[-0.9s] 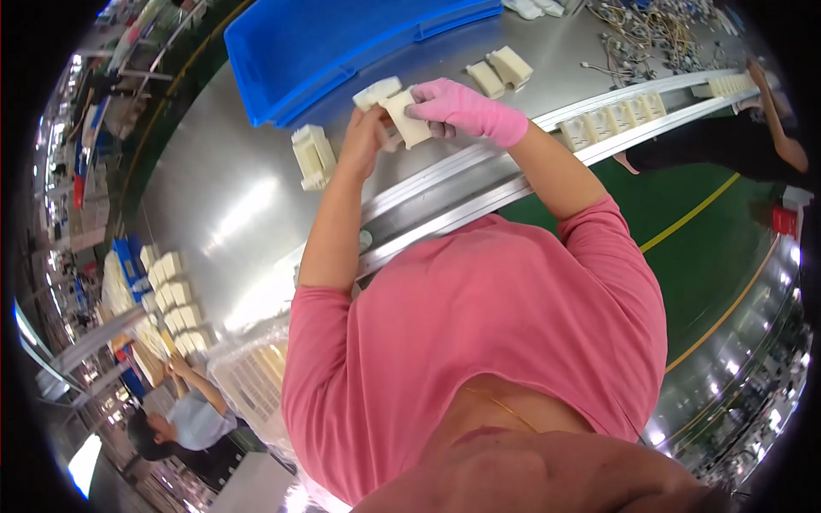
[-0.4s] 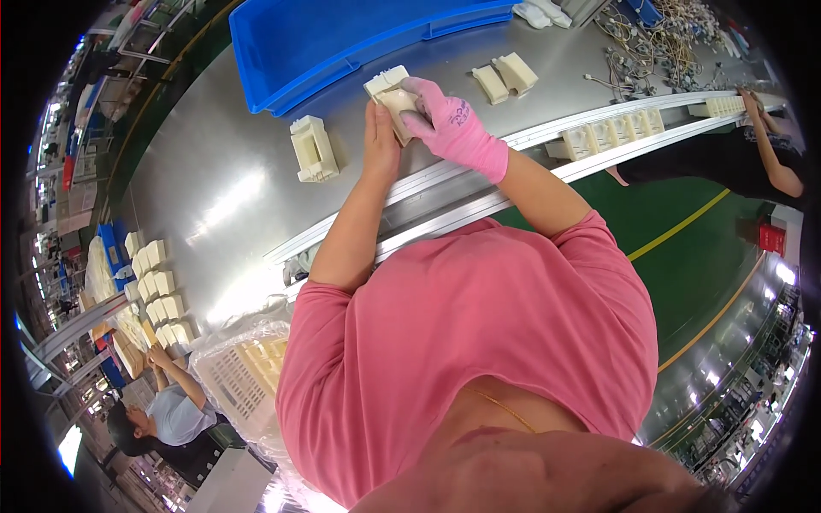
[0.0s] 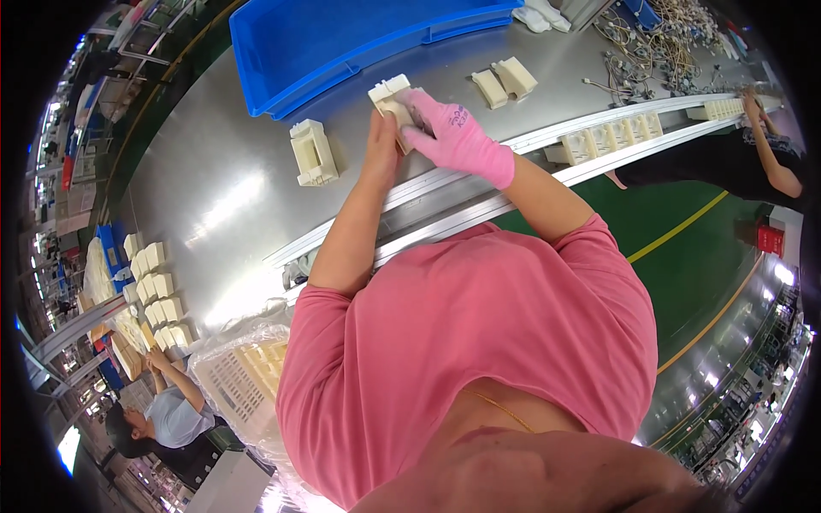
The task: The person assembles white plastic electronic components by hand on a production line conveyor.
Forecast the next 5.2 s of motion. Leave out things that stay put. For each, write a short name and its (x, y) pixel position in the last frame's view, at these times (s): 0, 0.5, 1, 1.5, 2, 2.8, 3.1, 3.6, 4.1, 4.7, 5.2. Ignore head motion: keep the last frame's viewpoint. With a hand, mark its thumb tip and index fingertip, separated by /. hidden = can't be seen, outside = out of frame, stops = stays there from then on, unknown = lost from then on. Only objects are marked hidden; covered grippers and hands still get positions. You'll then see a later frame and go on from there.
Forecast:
white plastic insert block: (400, 118) (420, 107) (420, 107) (401, 104) (394, 123) (387, 126) (391, 127) (411, 118) (411, 114) (397, 123) (391, 128)
white plastic housing frame: (394, 106) (457, 170) hidden hidden hidden hidden hidden hidden hidden hidden hidden
white plastic housing frame: (312, 150) (312, 150) (315, 153) (346, 118) (359, 120) (373, 111) (382, 117) (476, 179) hidden hidden hidden
white plastic housing frame: hidden hidden hidden (303, 160) (303, 160) (303, 160) (303, 160) (303, 160) (308, 143) (366, 119) (369, 120)
left hand: (387, 109)/(400, 96) (438, 162)/(444, 155) (308, 155)/(326, 147) (338, 110)/(346, 108) (359, 114)/(362, 110) (364, 115)/(377, 100) (382, 118)/(390, 106) (378, 145)/(374, 127) (300, 137)/(299, 125) (370, 107)/(377, 106) (367, 111)/(383, 103)
right hand: (409, 126)/(404, 96) (474, 157)/(452, 117) (496, 104)/(499, 88) (404, 112)/(412, 97) (396, 116)/(409, 115) (394, 135)/(389, 100) (396, 141)/(384, 107) (481, 161)/(484, 137) (425, 114)/(427, 100) (402, 116)/(402, 113) (396, 122)/(397, 96)

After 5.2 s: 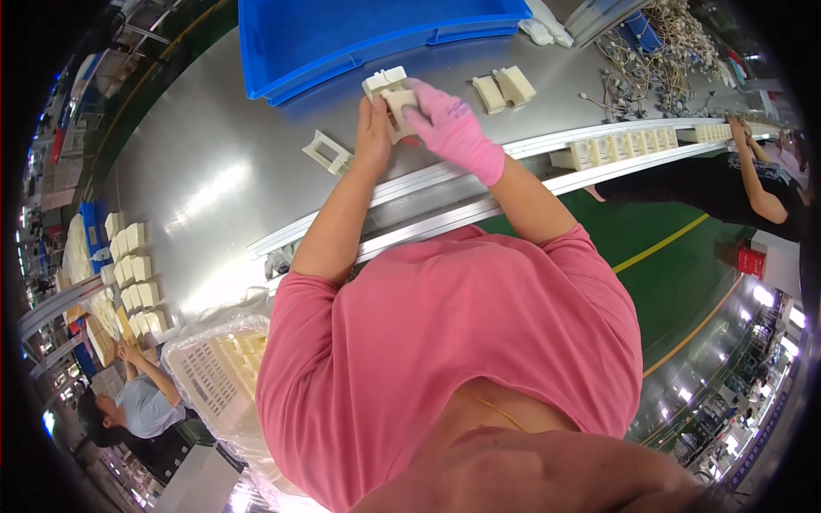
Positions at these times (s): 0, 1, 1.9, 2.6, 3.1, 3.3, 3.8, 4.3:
white plastic insert block: (402, 113) hidden (422, 105) (410, 108) (395, 111) (403, 120) (417, 110) (417, 110)
white plastic housing frame: (387, 97) (466, 140) hidden hidden hidden hidden hidden hidden
white plastic housing frame: (327, 153) (327, 153) (361, 123) (384, 103) (387, 98) (399, 106) (513, 173) hidden
left hand: (376, 95)/(392, 90) (422, 136)/(431, 140) (354, 110)/(355, 104) (377, 104)/(384, 95) (379, 102)/(391, 88) (395, 107)/(400, 95) (445, 152)/(449, 151) (428, 157)/(431, 155)
right hand: (407, 108)/(410, 83) (437, 133)/(429, 85) (441, 106)/(444, 95) (416, 103)/(424, 110) (404, 122)/(400, 89) (412, 133)/(400, 97) (520, 150)/(523, 118) (587, 135)/(592, 117)

